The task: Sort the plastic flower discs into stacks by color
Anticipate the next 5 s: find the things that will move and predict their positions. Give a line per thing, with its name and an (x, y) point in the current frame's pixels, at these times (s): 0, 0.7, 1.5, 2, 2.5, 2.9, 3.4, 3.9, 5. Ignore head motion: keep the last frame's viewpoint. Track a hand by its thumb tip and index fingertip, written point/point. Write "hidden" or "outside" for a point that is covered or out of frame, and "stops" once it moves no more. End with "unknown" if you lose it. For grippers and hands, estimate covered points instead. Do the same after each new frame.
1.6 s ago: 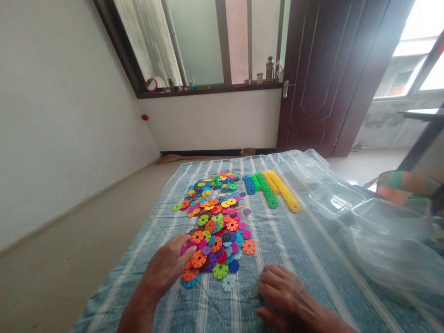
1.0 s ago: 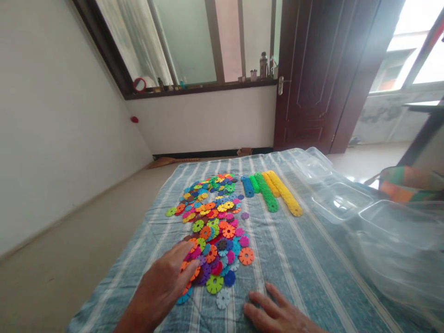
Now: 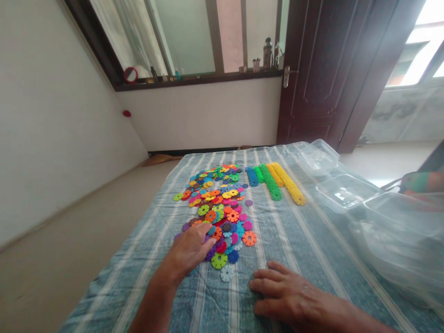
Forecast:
right hand: (267, 332)/(261, 324) (264, 319)/(265, 303) outside outside outside outside outside/(270, 332) outside outside/(259, 331)

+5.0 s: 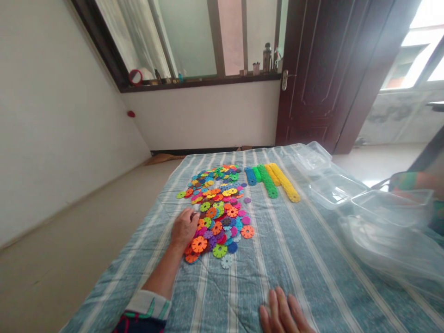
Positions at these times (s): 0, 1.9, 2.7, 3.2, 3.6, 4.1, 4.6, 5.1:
small yellow flower disc: hidden hidden hidden hidden hidden hidden (221, 177) (238, 174)
left hand: (197, 214)/(198, 214) (201, 214)/(201, 211) (205, 200)/(208, 200) (193, 202)/(196, 201) stops
right hand: (266, 321)/(255, 307) (254, 306)/(252, 302) (216, 239)/(218, 230) (222, 212)/(225, 203) (217, 208)/(218, 208) (223, 180)/(226, 185) (221, 174)/(224, 180) (244, 170)/(241, 174)

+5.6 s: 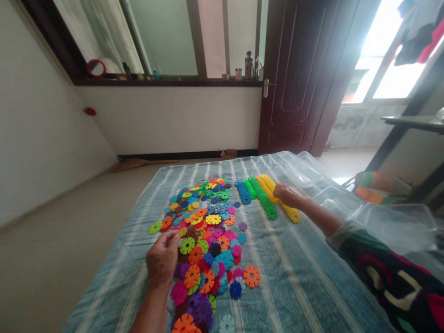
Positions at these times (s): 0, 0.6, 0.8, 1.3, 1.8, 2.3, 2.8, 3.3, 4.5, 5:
small yellow flower disc: hidden hidden hidden hidden hidden (200, 198) (234, 196) (278, 198) hidden hidden
right hand: (278, 195)/(277, 200) (274, 192)/(275, 198) (255, 194)/(258, 201) (216, 195)/(217, 195) (206, 198)/(207, 201) (199, 199)/(200, 201) (235, 193)/(236, 198) (277, 197)/(275, 199) (237, 232)/(239, 238) (234, 238)/(235, 243)

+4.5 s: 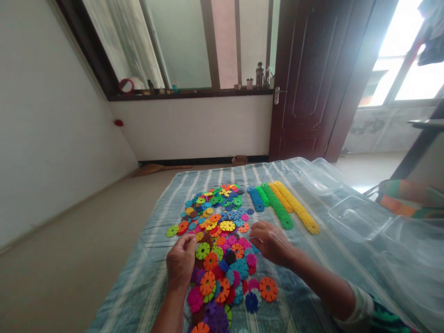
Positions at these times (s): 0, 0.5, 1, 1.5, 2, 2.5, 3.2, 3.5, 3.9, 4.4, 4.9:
left hand: (195, 238)/(195, 238) (195, 239)/(196, 238) (196, 239)/(197, 239) (196, 240)/(197, 239) (197, 242)/(199, 241) (197, 240)/(198, 240) (197, 240)/(200, 240) (198, 241)/(200, 242) (195, 243)/(199, 243) (192, 244)/(194, 242) (188, 244)/(190, 243)
right hand: (251, 238)/(254, 244) (249, 244)/(249, 249) (249, 244)/(251, 251) (250, 245)/(252, 252) (252, 246)/(252, 252) (250, 245)/(251, 251) (252, 245)/(253, 252) (253, 246)/(252, 251) (223, 243)/(221, 236) (201, 233)/(203, 228) (206, 232)/(207, 234)

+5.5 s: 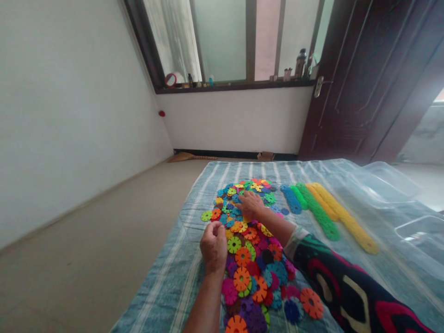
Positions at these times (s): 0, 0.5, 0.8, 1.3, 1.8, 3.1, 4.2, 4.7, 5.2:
small blue flower disc: hidden hidden hidden hidden (234, 207) hidden (298, 209) stops
right hand: (236, 205)/(239, 202) (247, 214)/(250, 220) (255, 212)/(257, 220) (255, 214)/(254, 219) (230, 210)/(235, 208) unknown

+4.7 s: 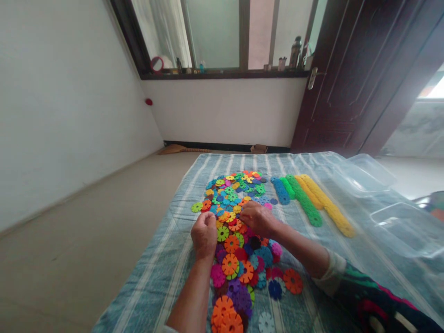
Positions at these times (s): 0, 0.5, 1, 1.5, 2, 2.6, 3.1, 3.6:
small green flower disc: hidden hidden hidden hidden hidden hidden (259, 173) (266, 167)
right hand: (242, 215)/(244, 223) (234, 202)/(240, 206) (238, 227)/(239, 225) (244, 211)/(241, 210) (245, 212)/(247, 218) (260, 181)/(258, 184) (261, 175)/(259, 174) (271, 168)/(270, 168)

